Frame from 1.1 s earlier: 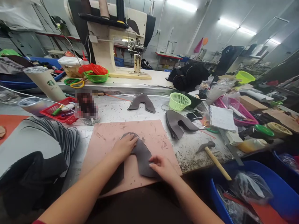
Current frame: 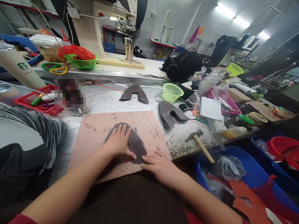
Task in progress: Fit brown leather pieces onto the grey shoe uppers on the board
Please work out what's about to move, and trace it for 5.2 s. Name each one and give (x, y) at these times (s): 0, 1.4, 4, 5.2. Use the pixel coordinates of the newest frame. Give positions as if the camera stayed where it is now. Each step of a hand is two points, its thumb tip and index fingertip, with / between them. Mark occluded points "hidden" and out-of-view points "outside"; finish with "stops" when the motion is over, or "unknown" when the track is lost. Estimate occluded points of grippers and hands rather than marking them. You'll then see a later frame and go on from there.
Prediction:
brown leather piece: (132, 141) (115, 138) (132, 90) (132, 90)
brown leather piece: (170, 110) (170, 110) (167, 115) (112, 144)
grey and black shoe upper: (12, 134) (12, 134) (5, 131) (117, 127)
left hand: (134, 153)/(130, 129) (117, 160)/(119, 152) outside (105, 145)/(107, 135)
right hand: (151, 168)/(139, 167) (117, 138)/(116, 129) (170, 112)/(171, 108) (127, 140)/(120, 137)

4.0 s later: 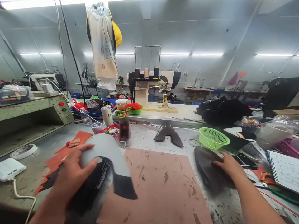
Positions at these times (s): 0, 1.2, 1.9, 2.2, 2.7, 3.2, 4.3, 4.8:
brown leather piece: (210, 164) (150, 180) (152, 172) (151, 171) (155, 180) (165, 182) (160, 176) (147, 183)
grey and black shoe upper: (105, 149) (153, 163) hidden hidden hidden hidden hidden hidden
left hand: (99, 158)/(95, 149) (142, 178)/(144, 168) (142, 172)/(146, 168) (143, 172)/(146, 168) (155, 169)/(158, 165) (161, 171)/(164, 164) (160, 162)/(160, 157) (151, 175)/(151, 160)
right hand: (216, 161)/(217, 155) (161, 181)/(155, 174) (162, 174)/(156, 169) (162, 174)/(156, 169) (162, 174)/(156, 170) (180, 209)/(177, 205) (169, 190)/(163, 188) (151, 168)/(146, 160)

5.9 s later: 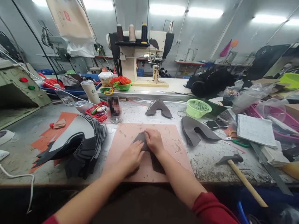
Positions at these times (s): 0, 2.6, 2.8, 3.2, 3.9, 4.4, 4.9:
brown leather piece: (143, 141) (159, 104) stops
brown leather piece: (194, 126) (190, 128) (191, 127) (193, 124) (191, 125) (188, 127) (188, 125)
grey and black shoe upper: (79, 128) (80, 118) (128, 128) (147, 141) (147, 138) (146, 140) (145, 140)
left hand: (142, 155)/(143, 147) (65, 115)/(61, 111) (115, 129)/(113, 126) (143, 156)/(144, 144) stops
right hand: (145, 136)/(143, 132) (197, 124)/(195, 125) unknown

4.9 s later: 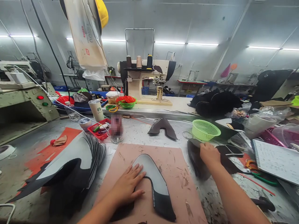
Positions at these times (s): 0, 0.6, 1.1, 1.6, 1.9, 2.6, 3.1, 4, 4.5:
brown leather piece: (197, 153) (145, 174) (144, 166) (145, 167) (144, 167) (160, 176) (163, 177) (142, 172) (137, 174)
left hand: (143, 191)/(146, 173) (138, 168)/(140, 160) (137, 167)/(141, 162) (137, 167)/(141, 162) (139, 166)/(141, 165) (154, 165)/(156, 159) (161, 192)/(156, 157) (142, 182)/(148, 168) outside/(131, 212)
right hand: (204, 149)/(201, 150) (156, 170)/(152, 159) (153, 167)/(148, 163) (153, 167)/(147, 163) (153, 167)/(148, 163) (173, 203)/(170, 202) (174, 205)/(168, 201) (150, 165)/(145, 155) (138, 176)/(141, 160)

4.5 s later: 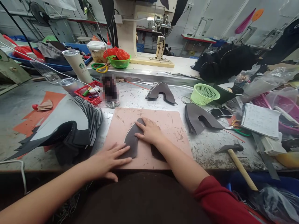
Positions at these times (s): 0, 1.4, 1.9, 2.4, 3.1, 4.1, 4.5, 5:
brown leather piece: (135, 133) (159, 82) (160, 87) stops
brown leather piece: (199, 114) (199, 114) (191, 113) (192, 115) (173, 142) (142, 129) (142, 129) (151, 133)
grey and black shoe upper: (68, 114) hidden hidden (106, 117) (139, 128) hidden hidden hidden
right hand: (135, 135)/(136, 122) (164, 92)/(167, 88) (198, 111)/(196, 110) (198, 112)/(197, 113) (172, 142)/(159, 127) (151, 129)/(145, 125) (151, 129)/(145, 125) (157, 137)/(152, 131)

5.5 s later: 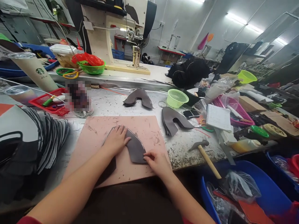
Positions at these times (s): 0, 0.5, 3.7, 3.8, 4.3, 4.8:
brown leather piece: (133, 143) (132, 140) (138, 93) stops
brown leather piece: (174, 116) (174, 116) (170, 117) (170, 117) (138, 151) (116, 137)
grey and black shoe upper: (20, 126) (20, 126) (116, 132) (120, 134) (108, 147) hidden
left hand: (129, 137)/(127, 128) (135, 147)/(126, 127) (102, 144)/(104, 134) (109, 150)/(112, 139) (108, 138)/(108, 121) (105, 139)/(109, 133)
right hand: (145, 158)/(142, 156) (145, 162)/(135, 156) (178, 112)/(175, 112) (176, 112)/(173, 112) (139, 136)/(126, 123) (128, 136)/(123, 131)

